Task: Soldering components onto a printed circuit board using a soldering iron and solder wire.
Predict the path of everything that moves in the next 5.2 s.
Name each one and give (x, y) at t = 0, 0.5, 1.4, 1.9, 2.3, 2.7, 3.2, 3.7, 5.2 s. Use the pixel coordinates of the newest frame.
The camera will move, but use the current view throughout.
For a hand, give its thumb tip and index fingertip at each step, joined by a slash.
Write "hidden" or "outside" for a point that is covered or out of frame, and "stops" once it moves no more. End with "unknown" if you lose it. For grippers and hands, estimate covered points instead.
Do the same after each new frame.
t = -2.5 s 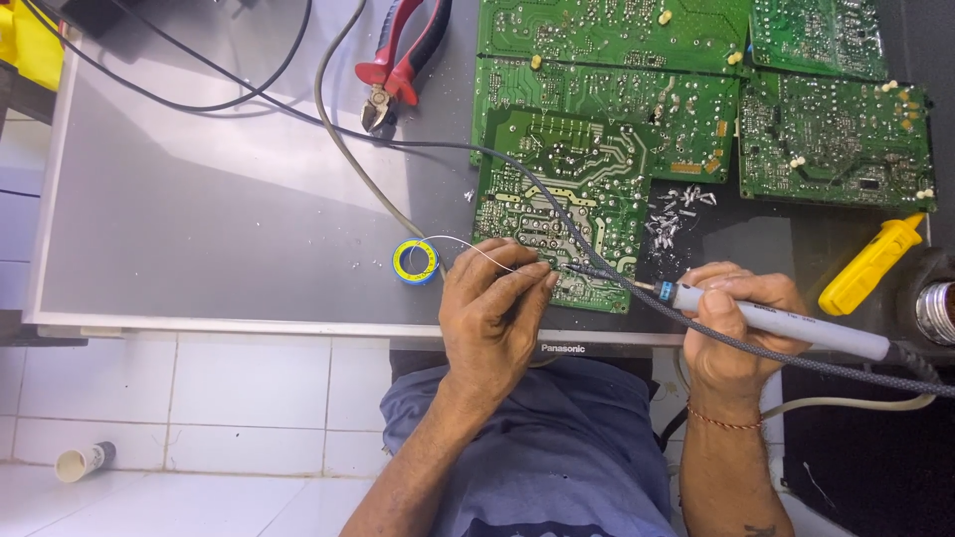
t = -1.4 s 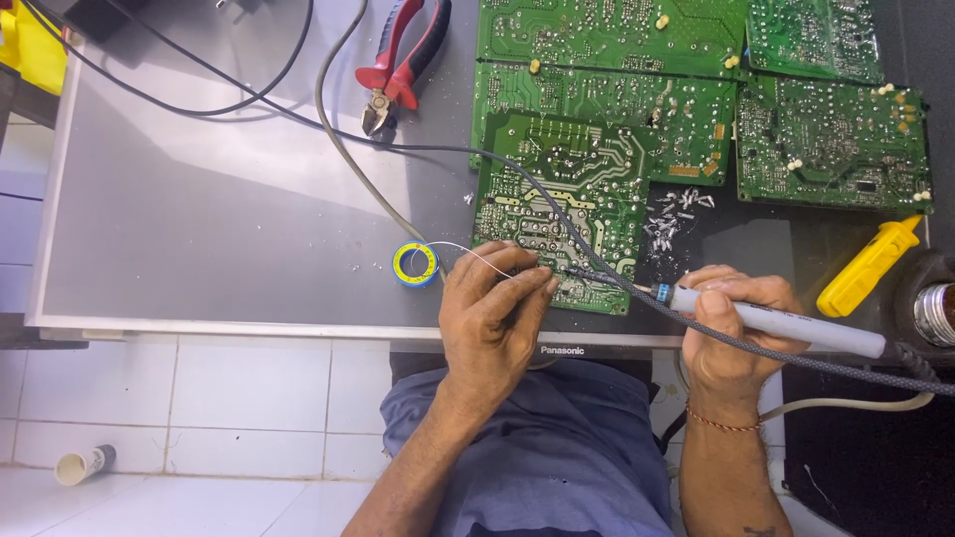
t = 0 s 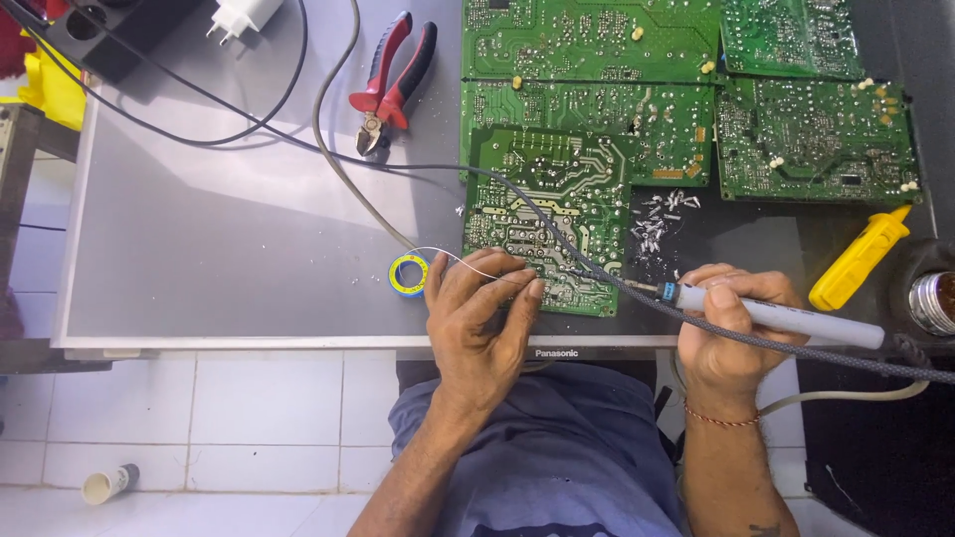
left hand: (536, 281)/(536, 281) (548, 268)/(548, 263) (552, 272)/(553, 267) stops
right hand: (718, 290)/(725, 295) (716, 288)/(728, 296) (710, 285)/(722, 295) (711, 284)/(722, 295) (712, 283)/(725, 293) (711, 283)/(721, 294) (710, 284)/(720, 294) (709, 283)/(720, 293) (711, 269)/(715, 286)

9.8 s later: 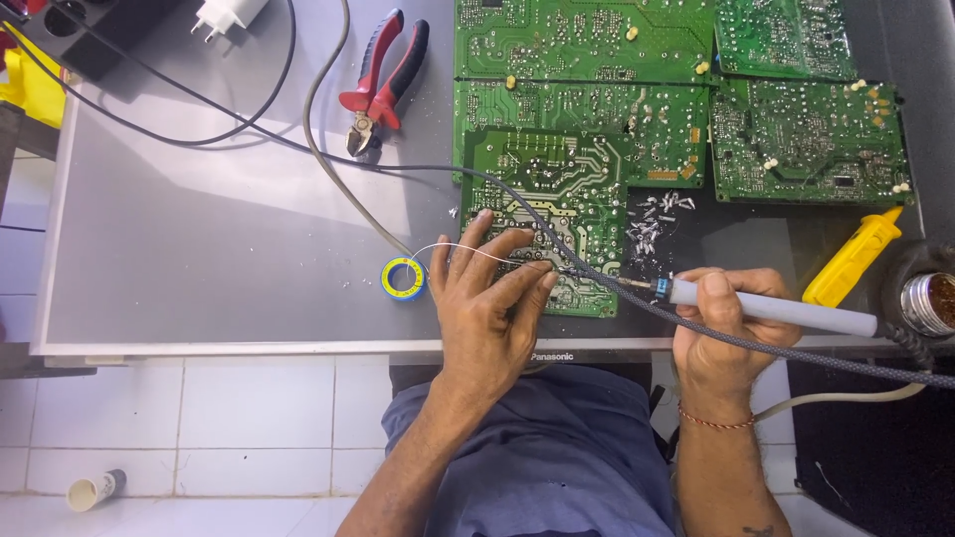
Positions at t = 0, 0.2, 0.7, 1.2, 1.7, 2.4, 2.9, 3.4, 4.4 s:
grey soldering iron: (749, 306) (749, 305) (747, 306) (748, 304) (748, 304) (749, 305) (747, 304) (752, 308) (767, 325)
left hand: (552, 276)/(552, 269) (552, 276)/(552, 269) (549, 274)/(551, 269) (547, 274)/(550, 269) (548, 274)/(551, 269) (546, 274)/(549, 269) (536, 272)/(535, 268) (527, 276)/(528, 274) (559, 299)/(557, 290)
right hand: (711, 275)/(711, 290) (710, 275)/(711, 287) (712, 279)/(711, 289) (711, 278)/(714, 287) (711, 278)/(715, 287) (713, 281)/(718, 290) (711, 276)/(715, 286) (720, 285)/(726, 293) (734, 301)/(743, 311)

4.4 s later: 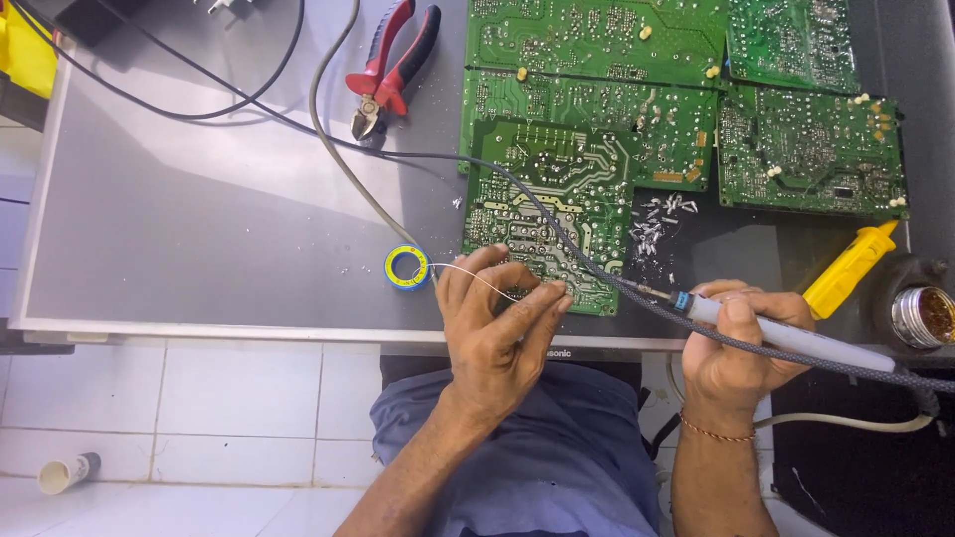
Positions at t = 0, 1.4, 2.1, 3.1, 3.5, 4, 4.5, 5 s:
grey soldering iron: (766, 330) (759, 327) (757, 326) (755, 322) (755, 321) (757, 322) (757, 320) (785, 329)
right hand: (734, 305)/(742, 315) (725, 300)/(735, 313) (725, 299)/(733, 312) (721, 296)/(731, 309) (722, 295)/(730, 306) (723, 297)/(731, 308) (725, 295)/(732, 303) (753, 305)/(763, 316)

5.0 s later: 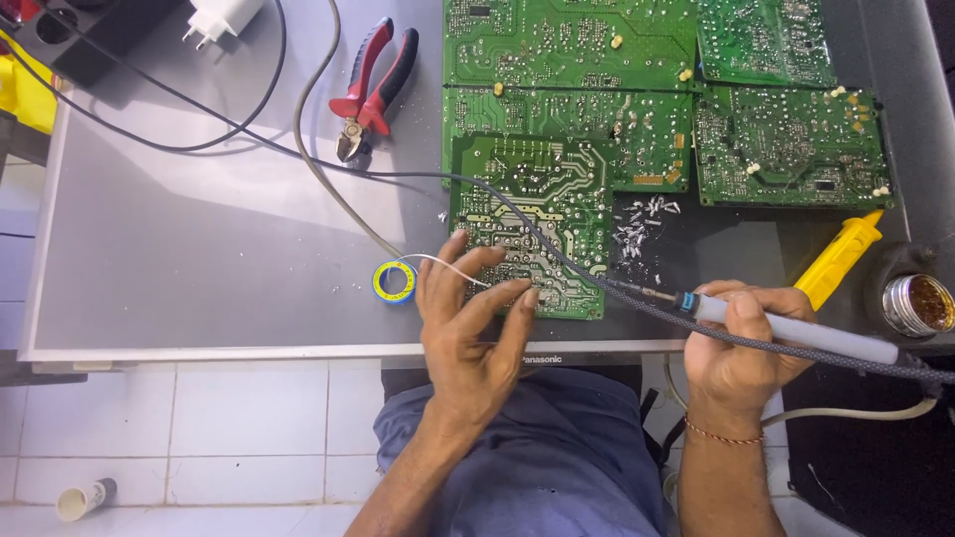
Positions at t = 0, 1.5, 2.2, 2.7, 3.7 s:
grey soldering iron: (771, 325) (731, 299) (728, 323) stops
solder wire on yellow and blue spool: (395, 282) (358, 274) (363, 276) (374, 274) (380, 273)
left hand: (533, 294)/(531, 289) (458, 272)/(443, 254) (490, 295)/(487, 292) (501, 291)/(496, 291) (518, 287)/(511, 287)
right hand: (738, 303)/(749, 313) (700, 276)/(711, 288) (695, 298)/(702, 309) (699, 295)/(704, 306) (691, 299)/(700, 309)

